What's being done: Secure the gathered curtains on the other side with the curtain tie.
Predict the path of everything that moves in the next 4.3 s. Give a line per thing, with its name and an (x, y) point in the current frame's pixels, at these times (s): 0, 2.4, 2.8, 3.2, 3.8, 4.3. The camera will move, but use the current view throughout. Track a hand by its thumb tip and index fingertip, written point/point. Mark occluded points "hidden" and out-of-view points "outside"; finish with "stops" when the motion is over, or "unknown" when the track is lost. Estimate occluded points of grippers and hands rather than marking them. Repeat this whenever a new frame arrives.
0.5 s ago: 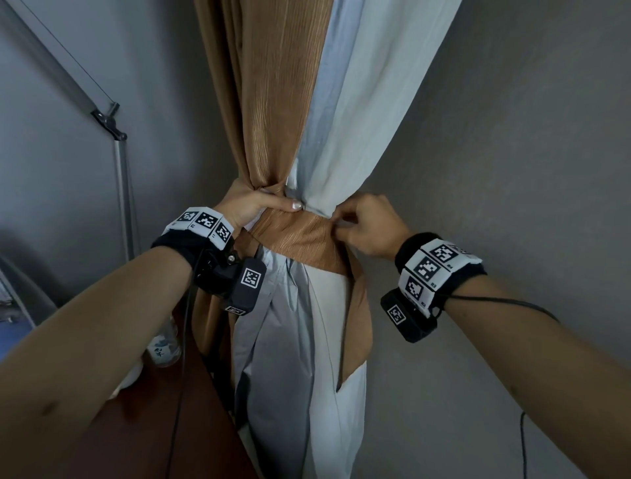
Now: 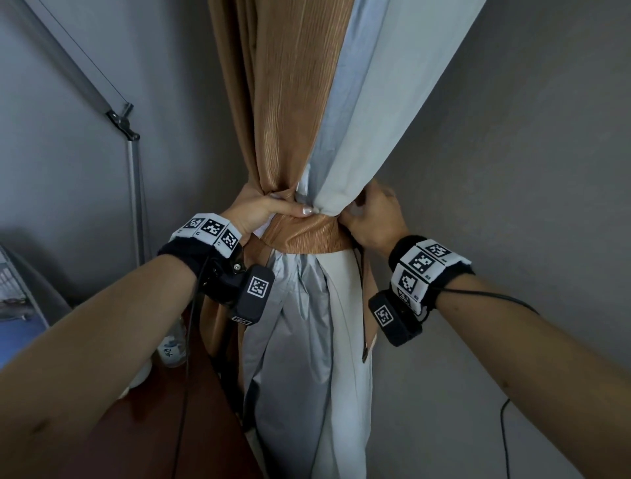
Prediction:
brown fabric curtain tie: (306, 234) (326, 237) (318, 244) (307, 235) (306, 238) (305, 220)
gathered brown, grey and white curtains: (304, 198) (326, 202) (325, 202) (309, 200) (316, 198) (315, 194)
left hand: (310, 216)/(303, 191) (333, 208)/(307, 208) (321, 222)/(318, 224) (264, 239)/(257, 238) (292, 234)/(295, 217) (276, 195)/(275, 201)
right hand: (338, 207)/(355, 189) (362, 207)/(365, 198) (292, 219)/(379, 178) (289, 212)/(363, 181) (279, 212)/(378, 180) (296, 199)/(390, 180)

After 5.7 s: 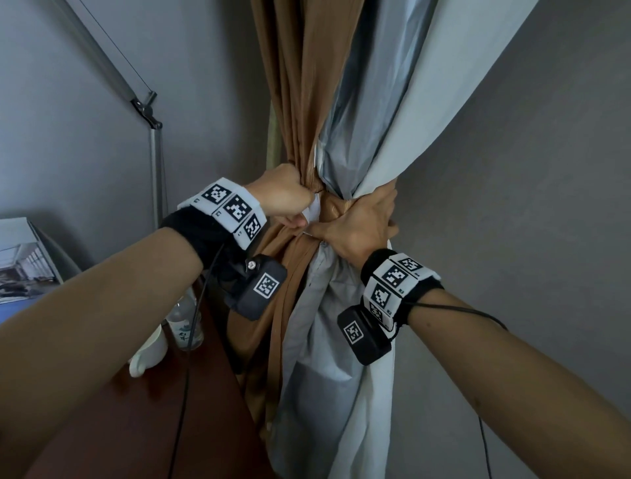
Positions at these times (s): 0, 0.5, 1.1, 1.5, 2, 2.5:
left hand: (301, 201)/(307, 212) (323, 207)/(320, 203) (306, 222)/(317, 226) (327, 196)/(304, 192) (332, 193)/(305, 200) (355, 181)/(287, 136)
right hand: (299, 222)/(393, 177) (311, 230)/(394, 182) (305, 232)/(391, 178) (308, 209)/(385, 178) (328, 217)/(381, 192) (327, 216)/(370, 180)

